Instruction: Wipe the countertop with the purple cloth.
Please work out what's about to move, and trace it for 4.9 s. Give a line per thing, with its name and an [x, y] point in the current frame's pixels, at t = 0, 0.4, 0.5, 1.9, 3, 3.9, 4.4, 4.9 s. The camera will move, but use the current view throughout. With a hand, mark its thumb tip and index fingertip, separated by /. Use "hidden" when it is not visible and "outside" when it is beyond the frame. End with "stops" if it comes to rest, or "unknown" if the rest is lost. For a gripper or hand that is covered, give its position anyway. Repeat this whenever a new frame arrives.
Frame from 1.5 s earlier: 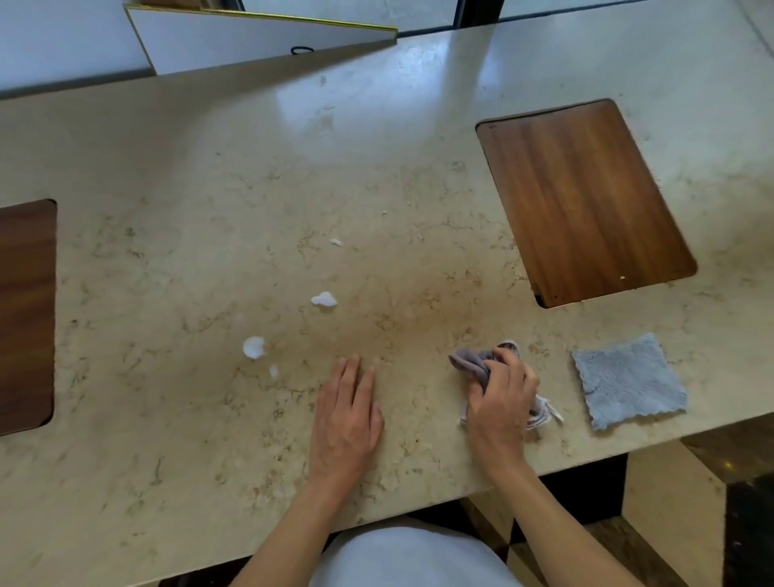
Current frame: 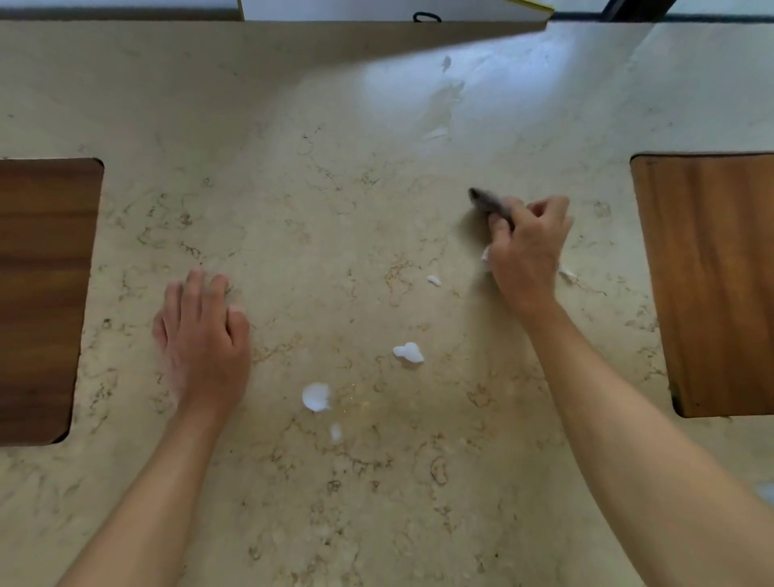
purple cloth: [502, 224] [442, 277] [478, 247] [500, 344] [311, 360] [316, 419] [300, 408] [385, 374]
left hand: [230, 311]/[216, 280] [229, 311]/[214, 280] [228, 311]/[214, 281] [232, 359]/[221, 324] stops
right hand: [500, 217]/[504, 215] [451, 283]/[435, 263] [481, 250]/[472, 229] [503, 352]/[506, 324] [322, 361]/[308, 353] [327, 417]/[296, 418] [308, 405]/[283, 405] [400, 374]/[375, 353]

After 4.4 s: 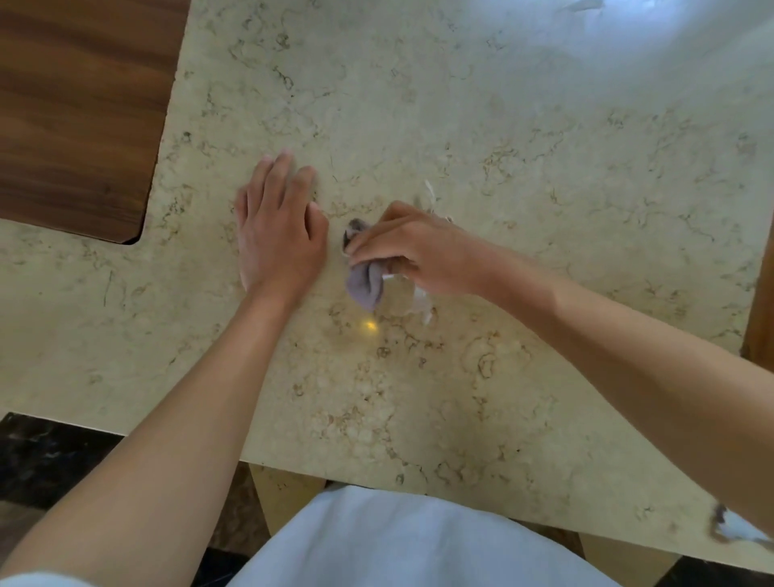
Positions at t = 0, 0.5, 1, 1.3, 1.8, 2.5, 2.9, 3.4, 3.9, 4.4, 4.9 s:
purple cloth: [373, 269] [463, 258] [430, 318] [435, 309] [540, 257] [583, 263] [379, 272] [434, 132] [620, 153] [341, 305] [386, 340]
right hand: [378, 270]/[353, 264] [476, 265]/[456, 237] [471, 312]/[471, 274] [395, 315]/[411, 274] [541, 262]/[546, 230] [578, 261]/[586, 240] [384, 282]/[379, 255] [439, 147]/[441, 116] [629, 150]/[625, 136] [351, 310]/[325, 300] [394, 357]/[364, 351]

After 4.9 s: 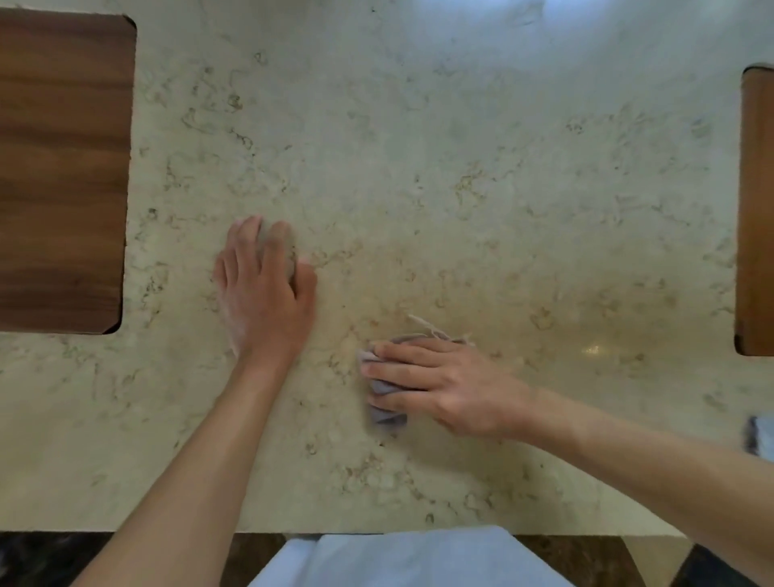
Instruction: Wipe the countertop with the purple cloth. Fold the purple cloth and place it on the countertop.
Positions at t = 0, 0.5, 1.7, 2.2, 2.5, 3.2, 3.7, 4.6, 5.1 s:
purple cloth: [391, 382] [428, 289] [500, 282] [546, 279] [383, 359] [419, 423] [535, 444] [661, 457] [638, 444]
left hand: [296, 260]/[274, 229] [300, 261]/[278, 228] [303, 262]/[280, 229] [302, 262]/[280, 229] [296, 270]/[284, 232] [440, 441]/[461, 414] [576, 462]/[578, 448] [671, 461]/[675, 460] [626, 509]/[615, 497]
right hand: [401, 398]/[371, 398] [435, 301]/[415, 284] [505, 302]/[506, 262] [550, 302]/[550, 264] [392, 396]/[374, 365] [442, 460]/[476, 380] [633, 474]/[561, 431] [750, 459]/[757, 487] [729, 516]/[737, 514]

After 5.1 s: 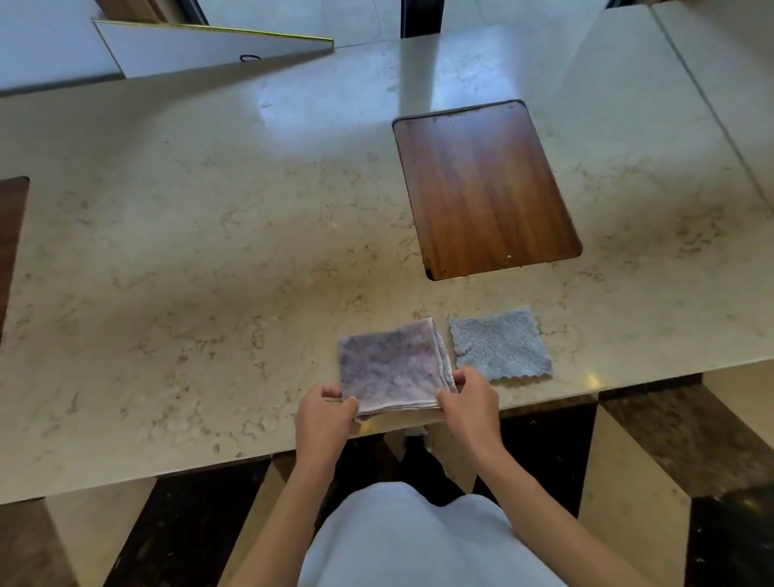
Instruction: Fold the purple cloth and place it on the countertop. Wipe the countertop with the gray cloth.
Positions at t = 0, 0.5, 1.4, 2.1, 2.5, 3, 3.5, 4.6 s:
gray cloth: [499, 345] [499, 345] [467, 309] [267, 345] [299, 306] [312, 307] [310, 300] [242, 312]
left hand: [354, 402]/[345, 395] [368, 363]/[360, 353] [434, 310]/[428, 306] [225, 334]/[227, 339] [263, 295]/[259, 302] [184, 304]/[186, 300] [104, 313]/[94, 291] [106, 314]/[91, 288]
right hand: [445, 395]/[448, 392] [544, 352]/[534, 349] [508, 296]/[516, 297] [305, 319]/[292, 312] [331, 274]/[325, 270] [280, 315]/[309, 294] [299, 313]/[306, 285] [228, 306]/[248, 319]

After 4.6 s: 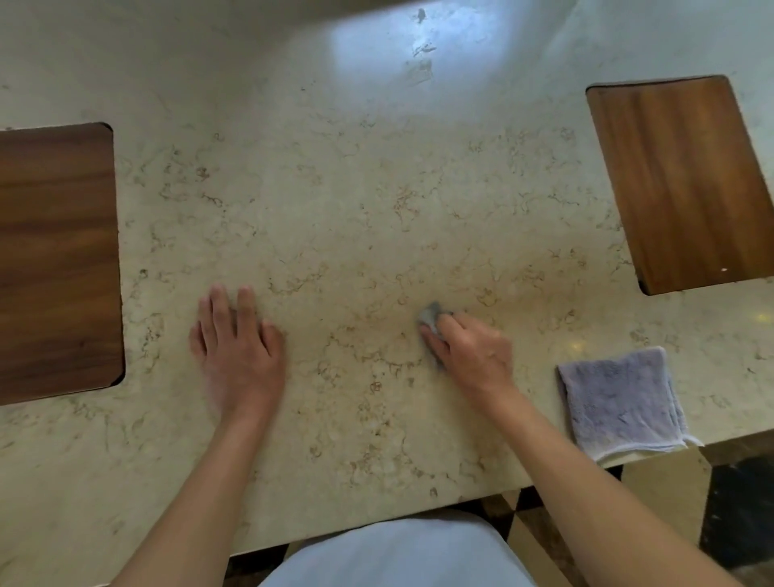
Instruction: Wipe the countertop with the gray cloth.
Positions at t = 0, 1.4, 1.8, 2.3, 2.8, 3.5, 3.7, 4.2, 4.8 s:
gray cloth: [435, 327] [359, 212] [285, 275] [314, 250] [333, 171] [326, 215] [335, 397] [334, 367] [374, 334]
left hand: [260, 325]/[235, 291] [253, 320]/[236, 292] [255, 321]/[237, 296] [261, 322]/[237, 295] [261, 319]/[234, 292] [275, 322]/[247, 298] stops
right hand: [427, 321]/[444, 336] [361, 200]/[378, 213] [299, 280]/[296, 278] [310, 262]/[326, 264] [330, 170]/[338, 170] [338, 222]/[344, 223] [344, 401]/[341, 399] [337, 384]/[361, 365] [375, 352]/[394, 340]

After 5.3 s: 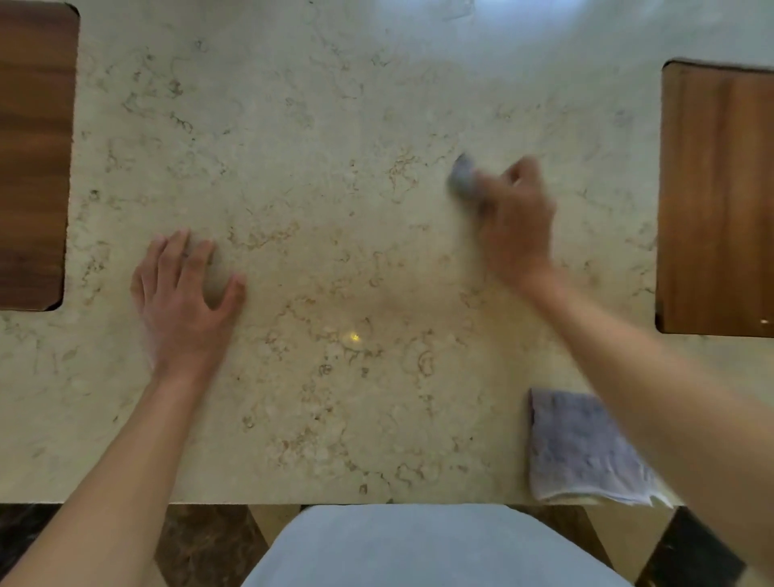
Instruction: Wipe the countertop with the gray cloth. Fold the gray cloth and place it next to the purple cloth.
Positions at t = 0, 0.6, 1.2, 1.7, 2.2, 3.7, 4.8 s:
gray cloth: [467, 180] [481, 258] [328, 178] [473, 241] [486, 288] [452, 451] [725, 488]
left hand: [234, 277]/[203, 246] [234, 280]/[204, 247] [230, 278]/[205, 246] [214, 278]/[206, 245] [214, 280]/[205, 247] [454, 415]/[461, 391] [712, 481]/[709, 476]
right hand: [468, 181]/[484, 201] [470, 265]/[478, 272] [342, 186]/[337, 175] [462, 254]/[464, 250] [503, 313]/[506, 291] [530, 439]/[543, 407] [749, 492]/[723, 480]

